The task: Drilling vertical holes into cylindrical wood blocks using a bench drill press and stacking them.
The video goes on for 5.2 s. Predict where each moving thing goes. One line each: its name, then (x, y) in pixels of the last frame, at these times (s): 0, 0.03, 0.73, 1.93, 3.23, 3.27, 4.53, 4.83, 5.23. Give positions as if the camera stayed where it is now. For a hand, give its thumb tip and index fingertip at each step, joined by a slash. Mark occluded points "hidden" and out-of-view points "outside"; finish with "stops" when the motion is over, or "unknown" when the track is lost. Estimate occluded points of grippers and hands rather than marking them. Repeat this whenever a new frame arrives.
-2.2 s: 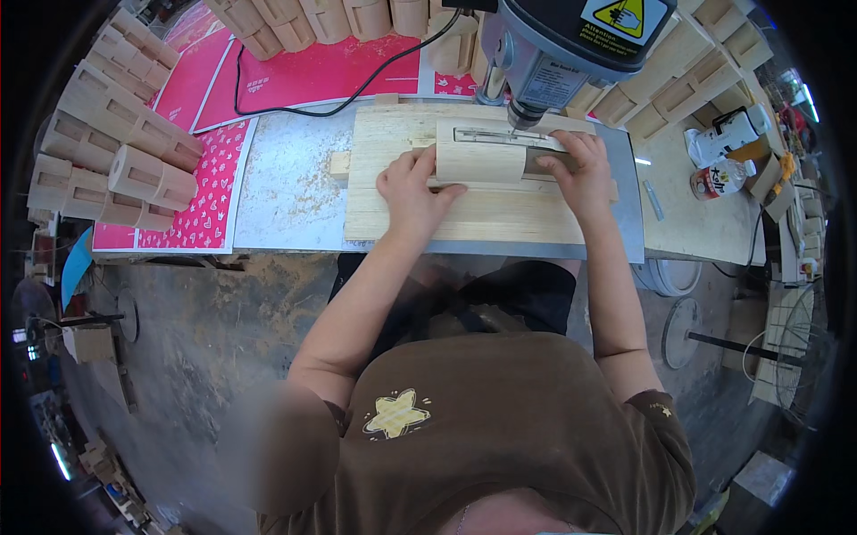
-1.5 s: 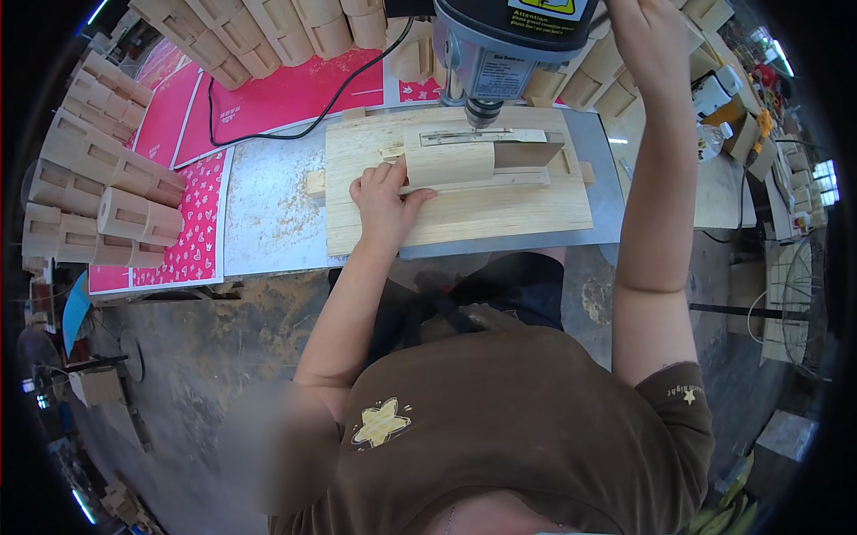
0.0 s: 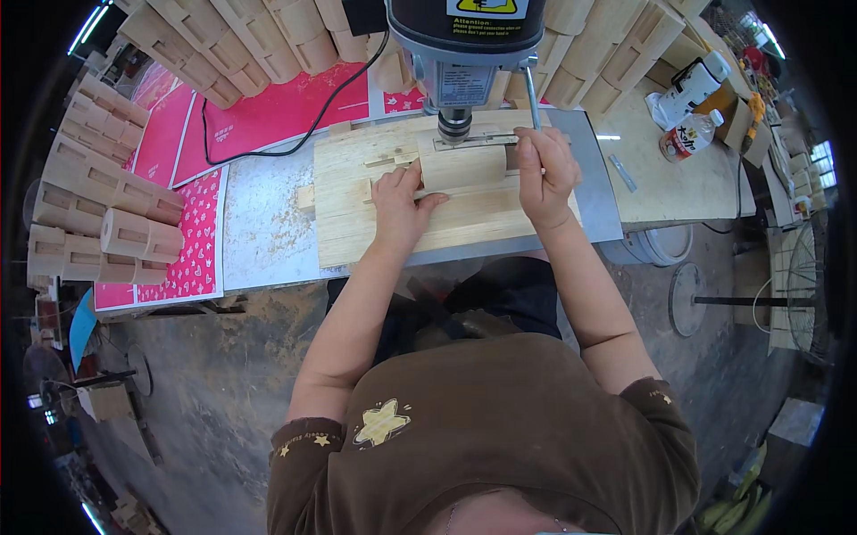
slotted wooden cylinder: (463, 159) (464, 159) (467, 162) (400, 225) (434, 166) (435, 164) (462, 155) (461, 161) (467, 166)
wooden jig with guide arm: (516, 156) (515, 156) (524, 159) (487, 209) (497, 159) (498, 158) (522, 153) (511, 158) (523, 163)
drill press feed lever: (532, 99) (532, 98) outside hidden (567, 8) (568, 10) (547, 74) (527, 101) (543, 27)
left hand: (444, 199)/(426, 161) (443, 199)/(425, 162) (446, 196)/(430, 174) (365, 204)/(366, 227) (417, 205)/(398, 169) (418, 205)/(398, 169) (441, 197)/(423, 159) (439, 200)/(422, 166) (444, 202)/(429, 171)
right hand: (525, 140)/(522, 136) (523, 139)/(520, 135) (531, 98)/(533, 73) (514, 203)/(517, 178) outside outside (564, 82)/(563, 88) (519, 143)/(518, 133) outside

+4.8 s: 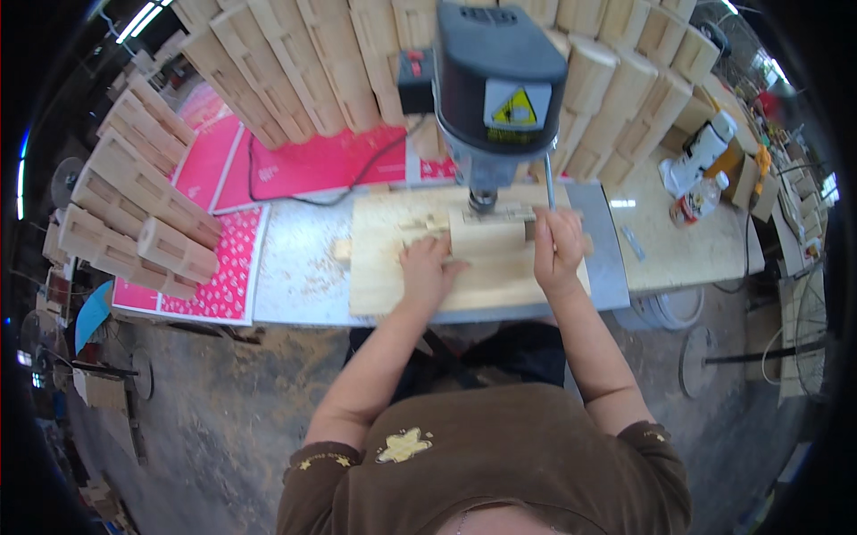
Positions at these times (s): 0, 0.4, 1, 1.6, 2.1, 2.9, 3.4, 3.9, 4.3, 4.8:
slotted wooden cylinder: (487, 231) (492, 238) (470, 242) (417, 287) (484, 250) (463, 233) (466, 232) (492, 230) stops
wooden jig with guide arm: (532, 231) (543, 236) (527, 242) (508, 275) (531, 251) (520, 231) (521, 231) (545, 230) stops
drill press feed lever: (549, 181) (570, 111) hidden hidden hidden (585, 99) (559, 180) (562, 175) (565, 170) (575, 161)
left hand: (464, 266)/(452, 234) (469, 269)/(457, 239) (440, 271)/(433, 247) (389, 269)/(390, 288) (465, 293)/(444, 255) (440, 270)/(427, 237) (440, 270)/(429, 236) (461, 267)/(450, 234) stops
right hand: (539, 221)/(538, 213) (572, 70)/(576, 88) (543, 239)/(546, 220) (532, 270)/(534, 249) (534, 251)/(538, 228) (589, 38)/(575, 48) (553, 218)/(547, 210) (574, 43)/(571, 56) (583, 188)/(576, 192) (588, 150)/(582, 142)

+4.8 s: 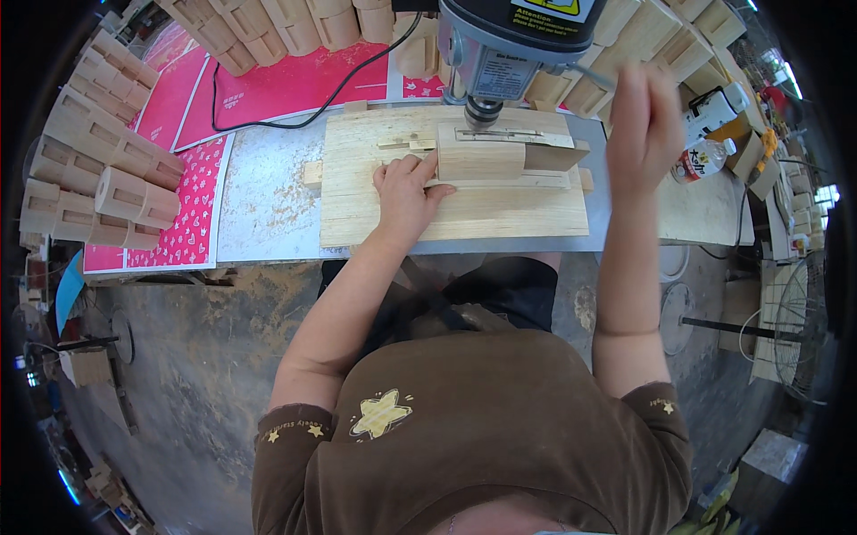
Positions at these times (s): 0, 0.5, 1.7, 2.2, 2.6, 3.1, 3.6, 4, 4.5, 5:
slotted wooden cylinder: (481, 151) (484, 150) (79, 170) (92, 174) stops
slotted wooden cylinder: hidden hidden hidden hidden (416, 43) (417, 38) (315, 101) (388, 208) (438, 202) (469, 173)
wooden jig with guide arm: (540, 156) (542, 156) (480, 225) (481, 247) (483, 248) (483, 241) (502, 220) (494, 198) (501, 197) (530, 179)
left hand: (449, 192)/(437, 154) (462, 186)/(444, 157) (78, 170)/(63, 164) (91, 168)/(75, 160) (363, 51)/(353, 38) (430, 62)/(394, 35) (299, 74)/(304, 65) (392, 192)/(394, 171) (413, 136)/(422, 136) (455, 223)/(422, 182)
right hand: (614, 67)/(605, 60) (551, 117)/(554, 102) (533, 233)/(533, 210) (529, 253)/(530, 231) (528, 260)/(530, 238) (527, 254)/(527, 231) (548, 222)/(548, 199) (537, 191)/(534, 172) (530, 197)/(530, 175) (541, 183)/(547, 157)

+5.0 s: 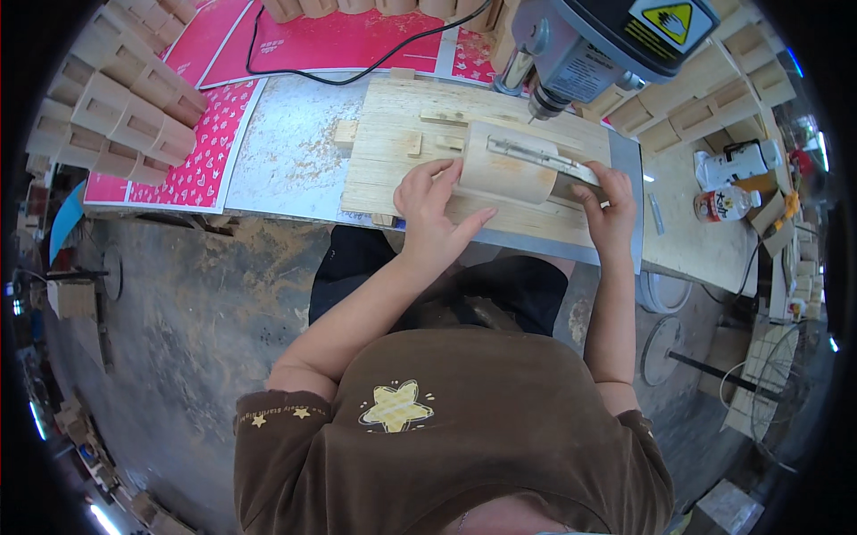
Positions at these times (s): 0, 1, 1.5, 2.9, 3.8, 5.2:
slotted wooden cylinder: (509, 165) (498, 135) (499, 136) (527, 143) (399, 190) (491, 141)
wooden jig with guide arm: (566, 183) (562, 156) (562, 157) (585, 165) (524, 206) (553, 160)
drill press feed lever: hidden (699, 72) (628, 118) hidden hidden hidden
left hand: (484, 211)/(460, 163) (458, 174)/(451, 133) (457, 172)/(450, 134) (490, 179)/(483, 139) (364, 162)/(361, 181) (459, 178)/(453, 137)
right hand: (574, 189)/(585, 166) (715, 38)/(702, 48) (603, 153)/(608, 139) (697, 10)/(686, 13) (569, 209)/(580, 189) outside/(665, 6)

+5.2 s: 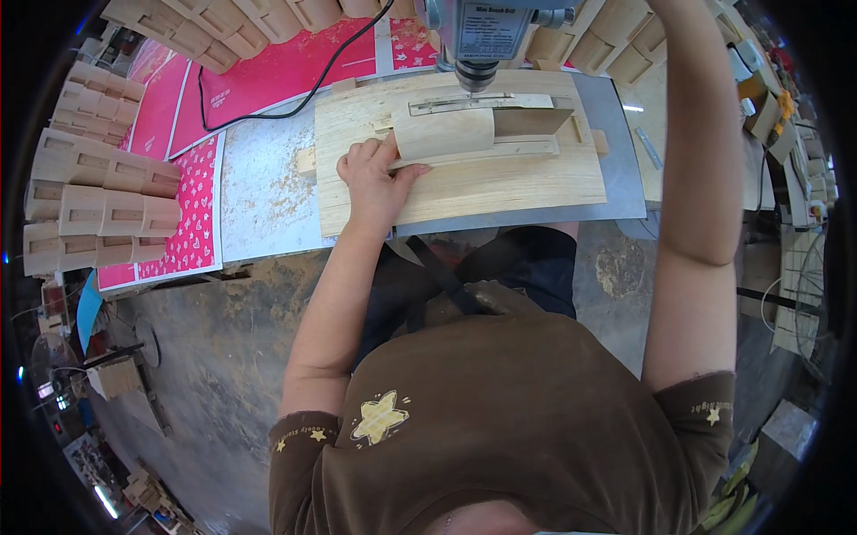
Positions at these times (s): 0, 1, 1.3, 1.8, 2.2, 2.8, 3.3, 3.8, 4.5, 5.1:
slotted wooden cylinder: (443, 126) (480, 123) (474, 122) (476, 122) (486, 120) (349, 210) (452, 162) (442, 126) (441, 124) (481, 120)
wooden jig with guide arm: (516, 123) (546, 122) (542, 121) (544, 121) (554, 123) (501, 186) (522, 161) (509, 122) (514, 120) (550, 120)
drill press feed lever: hidden hidden (579, 32) (588, 37) hidden hidden hidden hidden (578, 53) (575, 57)
left hand: (426, 172)/(406, 133) (446, 166)/(430, 127) (450, 165)/(435, 124) (446, 165)/(431, 126) (455, 160)/(438, 132) (315, 199)/(319, 220) (424, 181)/(407, 167) (426, 171)/(395, 132) (427, 169)/(400, 133) (455, 165)/(430, 123)

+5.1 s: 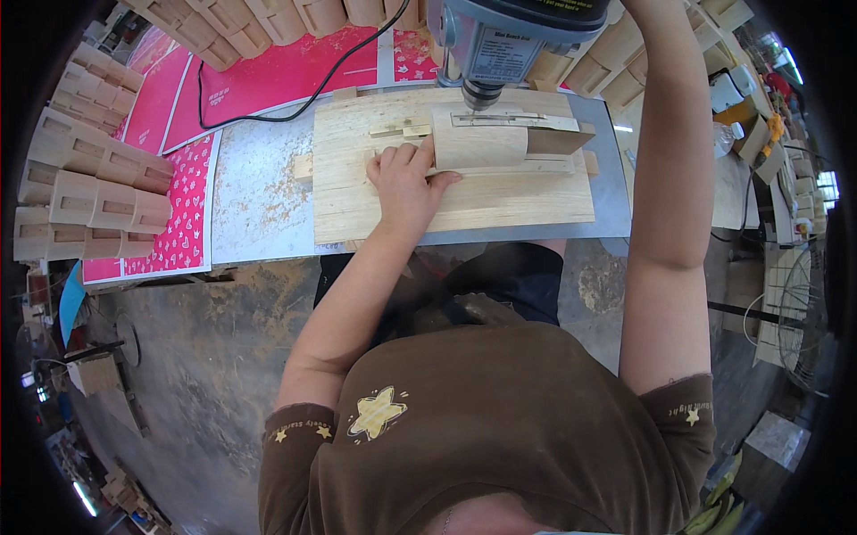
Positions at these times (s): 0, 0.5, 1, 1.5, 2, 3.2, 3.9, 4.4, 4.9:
slotted wooden cylinder: (479, 138) (478, 136) (478, 138) (470, 143) (241, 213) hidden (31, 194) stops
wooden jig with guide arm: (545, 140) (541, 139) (543, 140) (531, 152) (504, 216) (489, 211) (493, 220) (492, 225) (505, 234)
left hand: (450, 179)/(429, 138) (455, 178)/(431, 138) (456, 179)/(435, 138) (442, 183)/(426, 150) (239, 233)/(216, 217) unknown
right hand: outside (562, 126)/(560, 121) outside (540, 152)/(547, 132) (554, 224)/(558, 203) (545, 223)/(546, 201) (539, 228)/(543, 206) (542, 240)/(544, 215) (549, 253)/(552, 228)

